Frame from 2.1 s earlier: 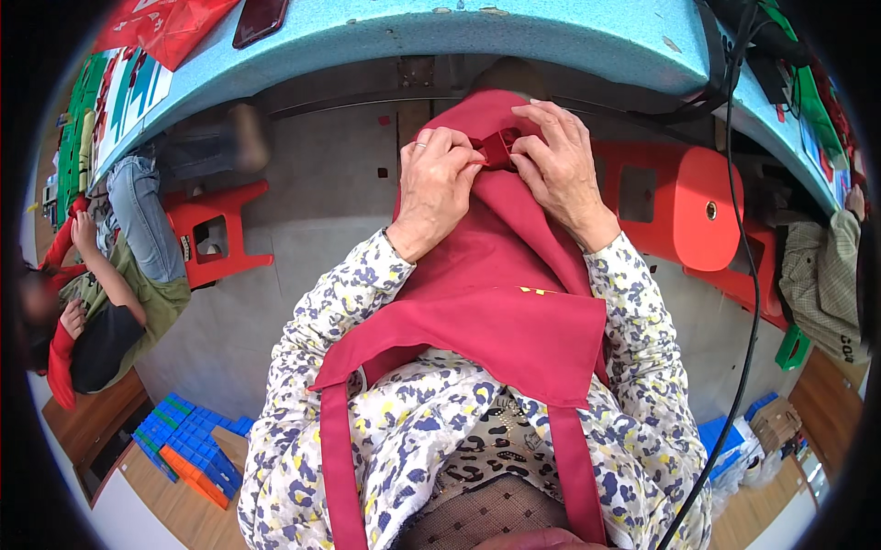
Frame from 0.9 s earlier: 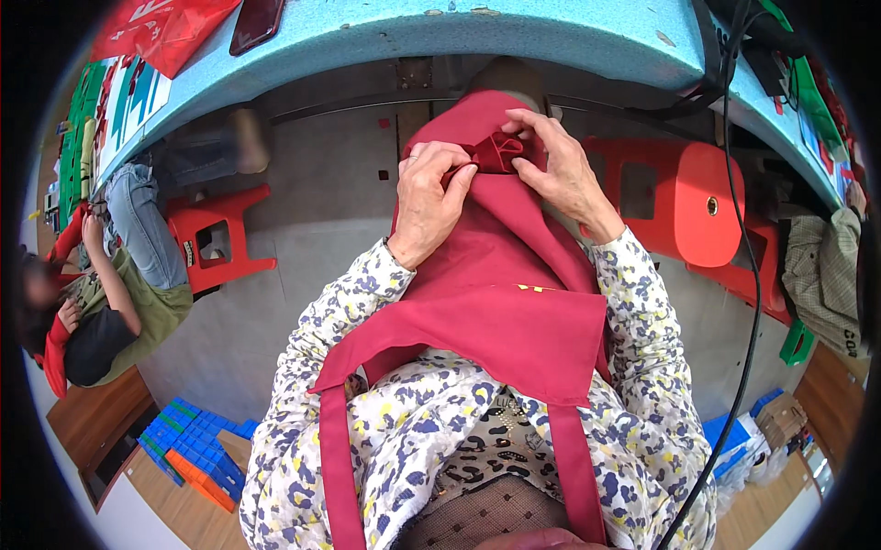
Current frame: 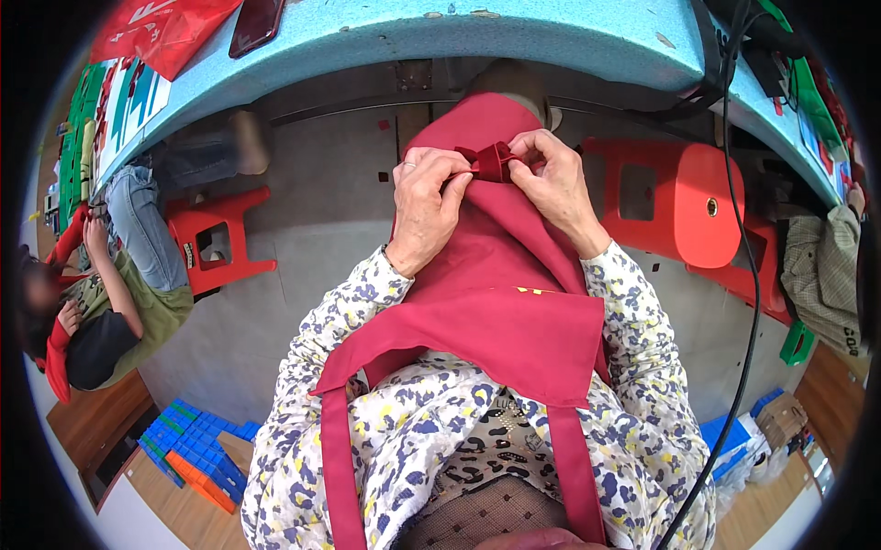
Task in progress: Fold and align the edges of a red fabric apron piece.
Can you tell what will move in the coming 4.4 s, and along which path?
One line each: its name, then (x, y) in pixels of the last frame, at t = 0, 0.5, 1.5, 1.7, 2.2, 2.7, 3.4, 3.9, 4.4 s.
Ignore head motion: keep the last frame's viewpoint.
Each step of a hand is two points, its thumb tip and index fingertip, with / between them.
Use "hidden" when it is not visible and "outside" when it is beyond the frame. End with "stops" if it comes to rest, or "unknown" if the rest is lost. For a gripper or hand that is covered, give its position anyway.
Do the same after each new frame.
dark red ribbon bow: (490, 161) (483, 165) (472, 177) (466, 181) (416, 203) (398, 176) (423, 99) (437, 69) (456, 15)
left hand: (466, 176)/(465, 172) (466, 184)/(466, 178) (452, 182)/(447, 177) (444, 186)/(439, 185) (396, 218)/(393, 219) (368, 194)/(353, 157) (423, 161)/(420, 108) (418, 84)/(427, 66) (427, 57)/(419, 29)
right hand: (512, 161)/(515, 153) (511, 163)/(513, 155) (499, 168)/(499, 156) (495, 172)/(492, 156) (448, 194)/(431, 180) (453, 166)/(438, 139) (483, 80)/(468, 28) (518, 55)/outside (547, 43)/(577, 17)

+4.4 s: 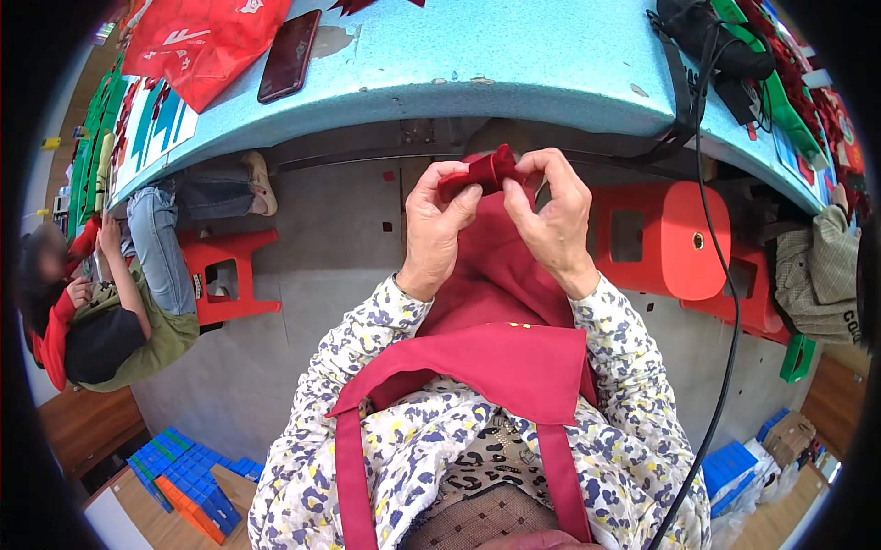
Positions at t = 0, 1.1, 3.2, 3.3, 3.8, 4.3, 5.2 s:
dark red ribbon bow: (485, 170) (486, 183) (556, 215) (555, 218) (568, 227) (526, 231) (536, 197)
left hand: (474, 187)/(470, 172) (465, 176)/(477, 164) (538, 194)/(543, 186) (538, 198)/(542, 190) (547, 224)/(540, 209) (512, 239)/(498, 227) (507, 198)/(517, 179)
right hand: (515, 182)/(526, 173) (504, 196)/(517, 180) (581, 215)/(593, 206) (579, 219)/(590, 209) (592, 230)/(608, 219) (542, 265)/(550, 263) (569, 213)/(578, 203)

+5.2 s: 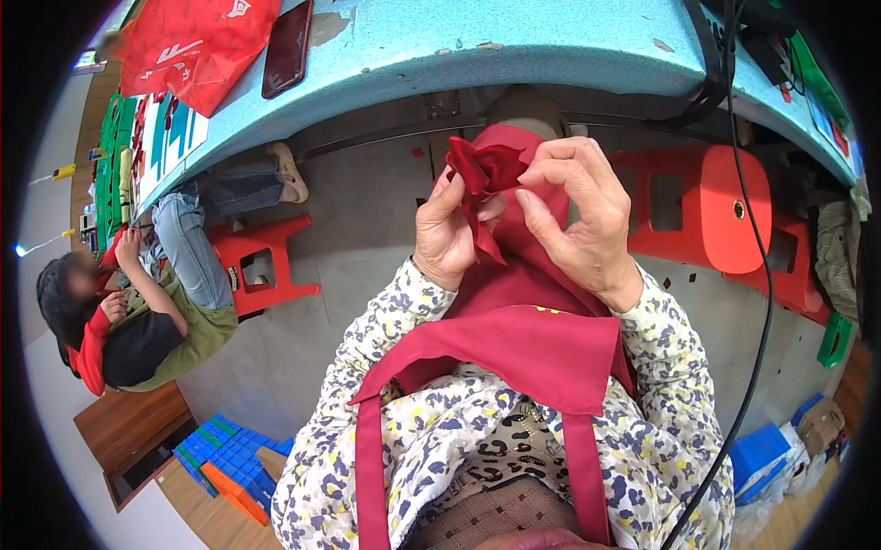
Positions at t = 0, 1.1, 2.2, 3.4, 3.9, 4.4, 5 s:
left hand: (450, 179)/(466, 152) (486, 183)/(473, 160) (470, 185)/(467, 178) (461, 208)/(460, 210) (464, 212)/(459, 209) (464, 202)/(459, 199) (455, 194)/(457, 198)
right hand: (529, 190)/(534, 174) (517, 178)/(521, 181) (495, 184)/(498, 193) (494, 185)/(500, 190) (493, 181)/(500, 188) (502, 170)/(497, 151) (500, 177)/(496, 161)

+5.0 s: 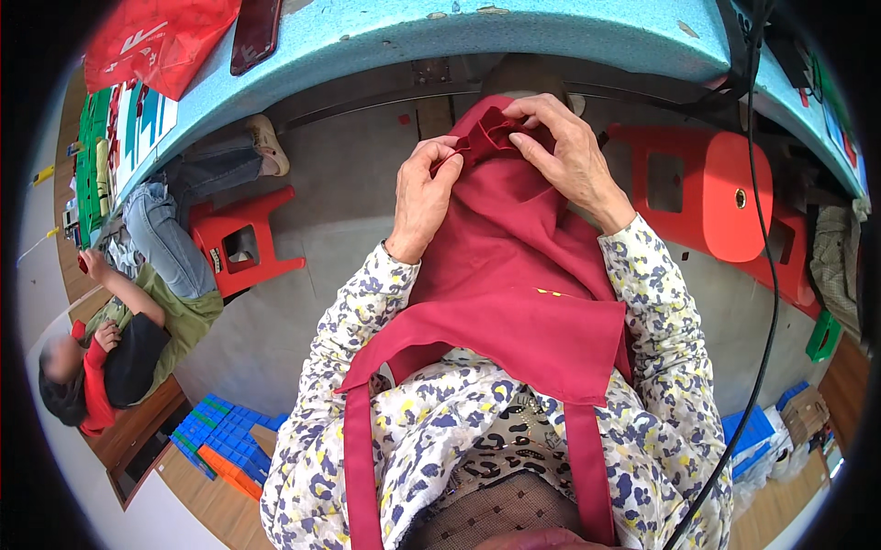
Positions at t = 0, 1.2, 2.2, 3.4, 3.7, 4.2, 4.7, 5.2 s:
dark red ribbon bow: (487, 136) (474, 150) (474, 148) (485, 152) (485, 150) (483, 154) stops
left hand: (455, 158)/(458, 164) (449, 170)/(439, 167) (452, 169)/(443, 165) (470, 152)/(471, 147) stops
right hand: (519, 136)/(515, 114) (523, 151)/(507, 130) (506, 156)/(506, 121) (504, 152)/(504, 147) (512, 148)/(516, 145) (498, 167)/(505, 137) stops

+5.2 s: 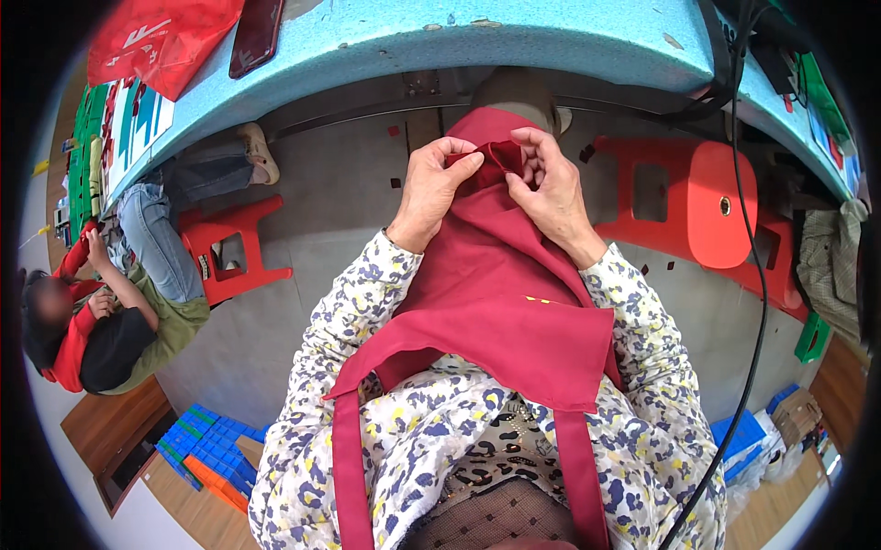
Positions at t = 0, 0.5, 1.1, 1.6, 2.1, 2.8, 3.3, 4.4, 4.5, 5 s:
dark red ribbon bow: (496, 159) (489, 155) (491, 154) (494, 149) (498, 145) (494, 157) (496, 161) (487, 175) (484, 174) (478, 152)
left hand: (480, 155)/(480, 152) (472, 154)/(473, 152) (472, 151)/(479, 147) (475, 147)/(481, 143) (484, 148)/(487, 130) (487, 145)/(489, 144) (490, 148)/(491, 148) (453, 185)/(441, 175) (451, 188)/(437, 179) (433, 152)/(436, 151)

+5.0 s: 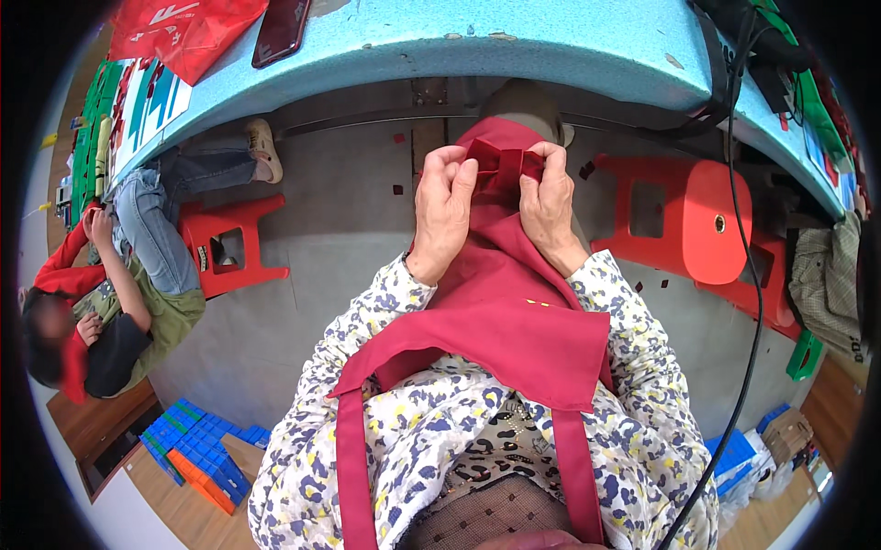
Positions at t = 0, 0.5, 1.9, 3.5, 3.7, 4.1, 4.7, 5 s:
dark red ribbon bow: (504, 166) (518, 212) (491, 265) (483, 220) (483, 220) (511, 203) (513, 202) (504, 200)
left hand: (468, 164)/(469, 163) (480, 230)/(494, 226) (468, 269)/(479, 250) (465, 199)/(470, 206) (465, 200)/(470, 208) (501, 192)/(511, 194) (497, 183)/(504, 189) (486, 174)/(494, 186)
right hand: (523, 173)/(532, 152) (522, 195)/(545, 190) (498, 265)/(507, 267) (505, 212)/(501, 200) (506, 214)/(502, 202) (537, 202)/(526, 182) (534, 200)/(522, 189) (528, 197)/(518, 189)

